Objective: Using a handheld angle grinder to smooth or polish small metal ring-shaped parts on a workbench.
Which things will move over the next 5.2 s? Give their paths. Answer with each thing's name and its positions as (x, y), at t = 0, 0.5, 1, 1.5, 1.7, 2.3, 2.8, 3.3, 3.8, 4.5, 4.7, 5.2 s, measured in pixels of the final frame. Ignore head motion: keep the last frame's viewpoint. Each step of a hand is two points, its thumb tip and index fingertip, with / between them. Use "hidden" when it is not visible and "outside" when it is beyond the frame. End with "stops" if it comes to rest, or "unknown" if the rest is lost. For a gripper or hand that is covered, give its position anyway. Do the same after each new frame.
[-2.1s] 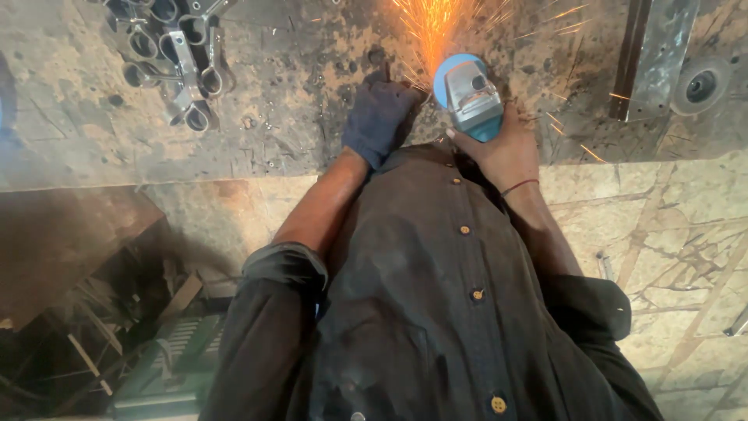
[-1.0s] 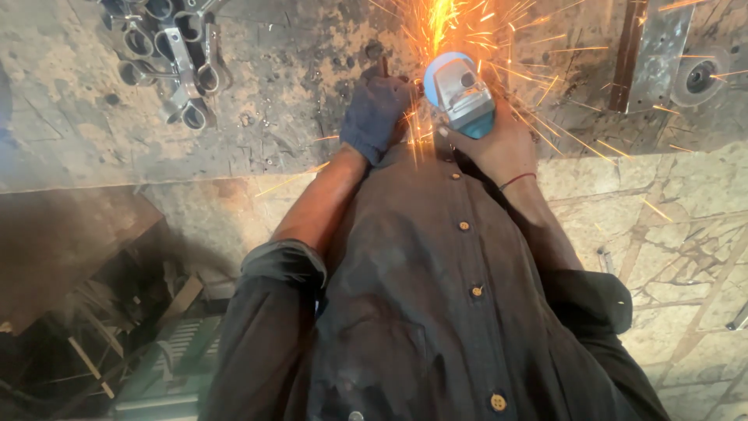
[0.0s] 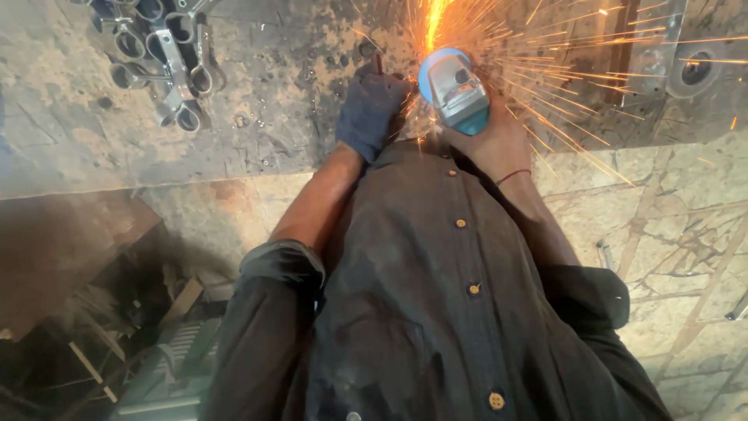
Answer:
angle grinder with blue disc: (457, 92) (457, 92) (458, 91) (463, 91) (461, 90) (465, 89) (461, 90) (481, 83) (496, 79) (474, 83) (478, 84) (468, 86)
metal ring clamp: (410, 82) (411, 82) (412, 81) (414, 81) (413, 82) (417, 83) (415, 84) (423, 83) (418, 69) (425, 72) (428, 71) (421, 70)
left hand: (402, 100)/(407, 91) (399, 97)/(408, 90) (404, 100)/(405, 95) (409, 96)/(406, 94) (410, 97)/(404, 97) (409, 96)/(413, 92) (407, 98)/(405, 102) (409, 98)/(411, 91) (393, 59)/(387, 59) (417, 88)/(422, 80) (412, 88)/(421, 72) (415, 81)/(419, 72)
right hand: (442, 131)/(483, 92) (441, 133)/(485, 109) (441, 132)/(486, 108) (445, 131)/(490, 109) (444, 130)/(490, 101) (446, 129)/(493, 108) (443, 128)/(493, 92) (457, 119)/(512, 76) (470, 117)/(514, 96) (453, 122)/(506, 97) (456, 120)/(507, 95) (447, 122)/(499, 94)

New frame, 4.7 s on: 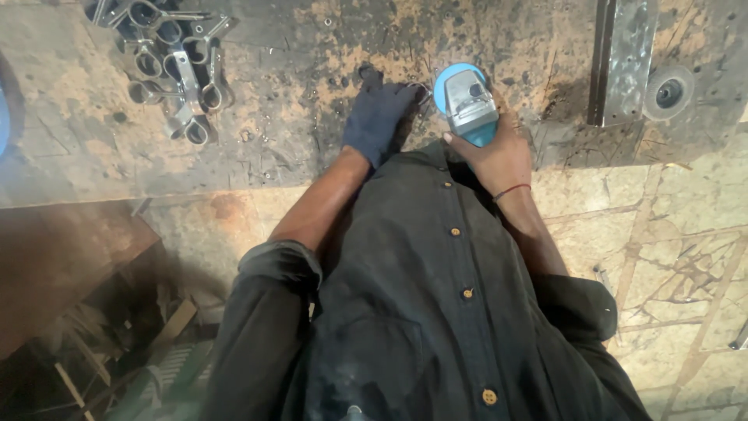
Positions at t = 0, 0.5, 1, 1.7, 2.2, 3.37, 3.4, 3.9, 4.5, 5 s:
angle grinder with blue disc: (469, 105) (460, 107) (458, 107) (452, 110) (452, 109) (462, 106) (463, 104) (453, 103) (459, 100) (488, 99)
left hand: (408, 108)/(416, 94) (411, 103)/(415, 94) (408, 101)/(408, 101) (392, 101)/(393, 101) (399, 100)/(397, 102) (402, 103)/(404, 100) (404, 104)/(408, 98) (406, 100)/(411, 99) (406, 103)/(406, 99) (401, 96)/(387, 74)
right hand: (449, 137)/(496, 116) (440, 139)/(488, 115) (440, 141)/(481, 125) (436, 144)/(479, 116) (435, 148)/(477, 131) (440, 140)/(482, 121) (442, 138)/(484, 121) (435, 140)/(487, 98) (441, 135)/(496, 88) (463, 128)/(509, 119)

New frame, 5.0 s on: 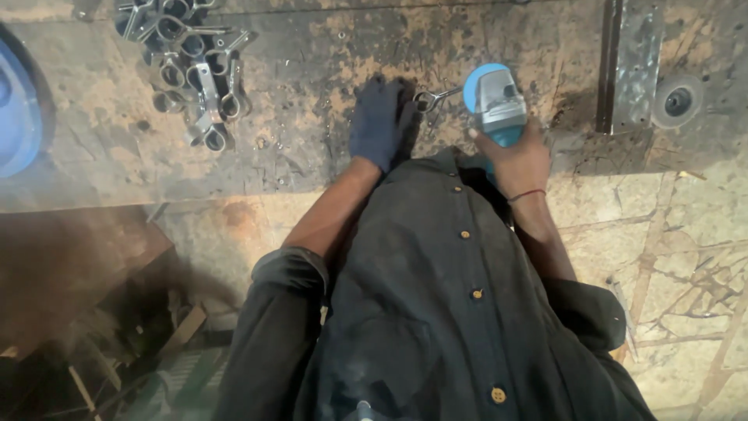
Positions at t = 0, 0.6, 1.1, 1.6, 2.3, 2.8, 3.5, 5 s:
angle grinder with blue disc: (498, 105) (496, 112) (486, 106) (479, 95) (480, 99) (476, 99) (487, 98) (495, 110)
metal ring clamp: (432, 99) (443, 109) (440, 101) (437, 101) (438, 101) (438, 102) (444, 101) (449, 111)
left hand: (412, 103)/(399, 82) (439, 124)/(431, 109) (430, 111)/(430, 98) (428, 117)/(430, 97) (425, 117)/(430, 97) (424, 115)/(429, 100) (427, 113)/(430, 99) (430, 122)/(438, 106)
right hand: (474, 134)/(518, 126) (473, 141)/(515, 130) (465, 136)/(506, 108) (458, 127)/(502, 98) (461, 132)/(501, 112) (455, 135)/(509, 90) (464, 130)/(510, 116) (474, 142)/(518, 114)

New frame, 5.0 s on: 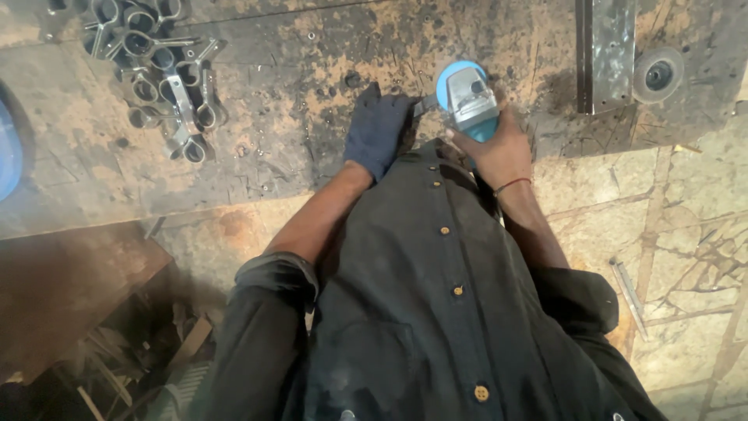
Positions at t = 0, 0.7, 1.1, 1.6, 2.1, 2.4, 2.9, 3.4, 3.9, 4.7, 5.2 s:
angle grinder with blue disc: (470, 101) (461, 98) (457, 103) (459, 105) (457, 100) (459, 106) (473, 94) (472, 98) (513, 107) (507, 104) (498, 106)
metal ring clamp: (424, 105) (422, 107) (417, 105) (418, 106) (417, 105) (418, 106) (426, 101) (426, 104) outside outside outside
left hand: (406, 118)/(413, 101) (403, 113)/(406, 103) (405, 115)/(412, 99) (405, 115)/(413, 97) (407, 113)/(410, 99) (410, 114)/(408, 104) (409, 116)/(411, 98) (413, 121)/(417, 100) (415, 48)/(423, 21) (255, 107)/(234, 100) (184, 125)/(174, 133)
right hand: (450, 134)/(493, 103) (442, 131)/(486, 93) (442, 136)/(488, 102) (443, 138)/(489, 106) (442, 133)/(480, 97) (442, 141)/(481, 90) (450, 123)/(497, 111) (451, 129)/(490, 117) (484, 135)/(519, 139) (483, 134)/(510, 116) (475, 137)/(503, 120)

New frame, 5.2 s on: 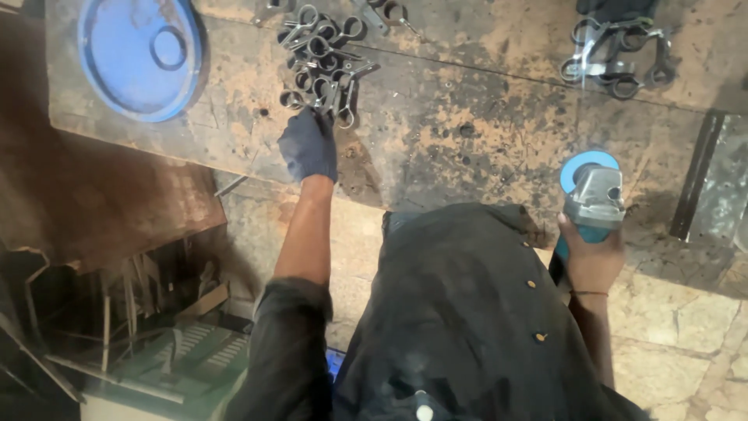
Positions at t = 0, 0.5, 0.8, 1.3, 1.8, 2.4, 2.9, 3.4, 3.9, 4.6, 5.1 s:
angle grinder with blue disc: (594, 199) (584, 193) (571, 192) (574, 189) (561, 178) (551, 175) (551, 176) (556, 174) (556, 171) stops
metal ring clamp: (319, 106) (497, 144) (520, 149) (526, 162) (516, 160) stops
left hand: (322, 117)/(311, 119) (483, 144)/(477, 134) (499, 157)/(499, 143) (508, 174)/(516, 166) (500, 175)/(513, 167) (512, 173)/(513, 171) (507, 168)/(513, 168) (504, 171)/(508, 168) (509, 164)/(507, 165) (512, 172)/(511, 172) (503, 174)/(503, 171)
right hand: (562, 218)/(593, 214) (555, 216)/(598, 213) (540, 216)/(588, 213) (543, 215)/(591, 213) (534, 200)/(585, 180) (526, 200)/(571, 186) (526, 200)/(576, 179) (530, 196)/(572, 187) (528, 198)/(591, 167) (527, 194)/(591, 163) (528, 194)/(586, 167)

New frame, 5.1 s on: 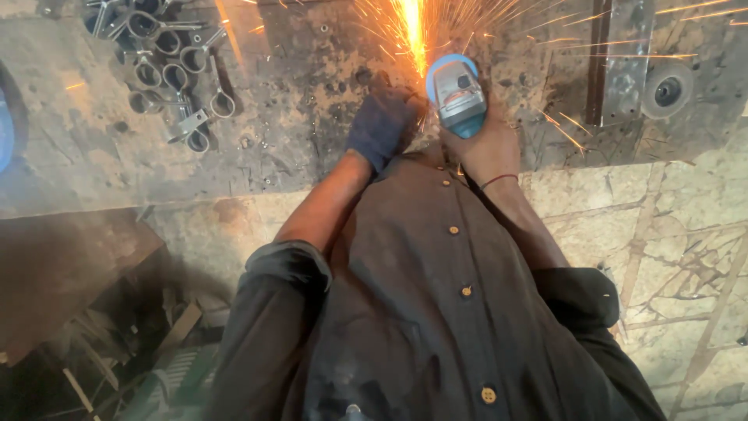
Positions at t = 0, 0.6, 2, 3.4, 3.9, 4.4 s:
angle grinder with blue disc: (458, 96) (455, 98) (492, 100) (470, 99) (464, 100) (463, 98)
left hand: (411, 116)/(411, 114) (413, 111)/(414, 113) (407, 105)/(408, 91) (415, 106)/(427, 97) (414, 107)/(423, 102) (413, 101)/(420, 93)
right hand: (442, 132)/(490, 84) (438, 131)/(491, 77) (465, 129)/(510, 116) (451, 133)/(499, 112) (446, 134)/(485, 107) (446, 133)/(479, 114)

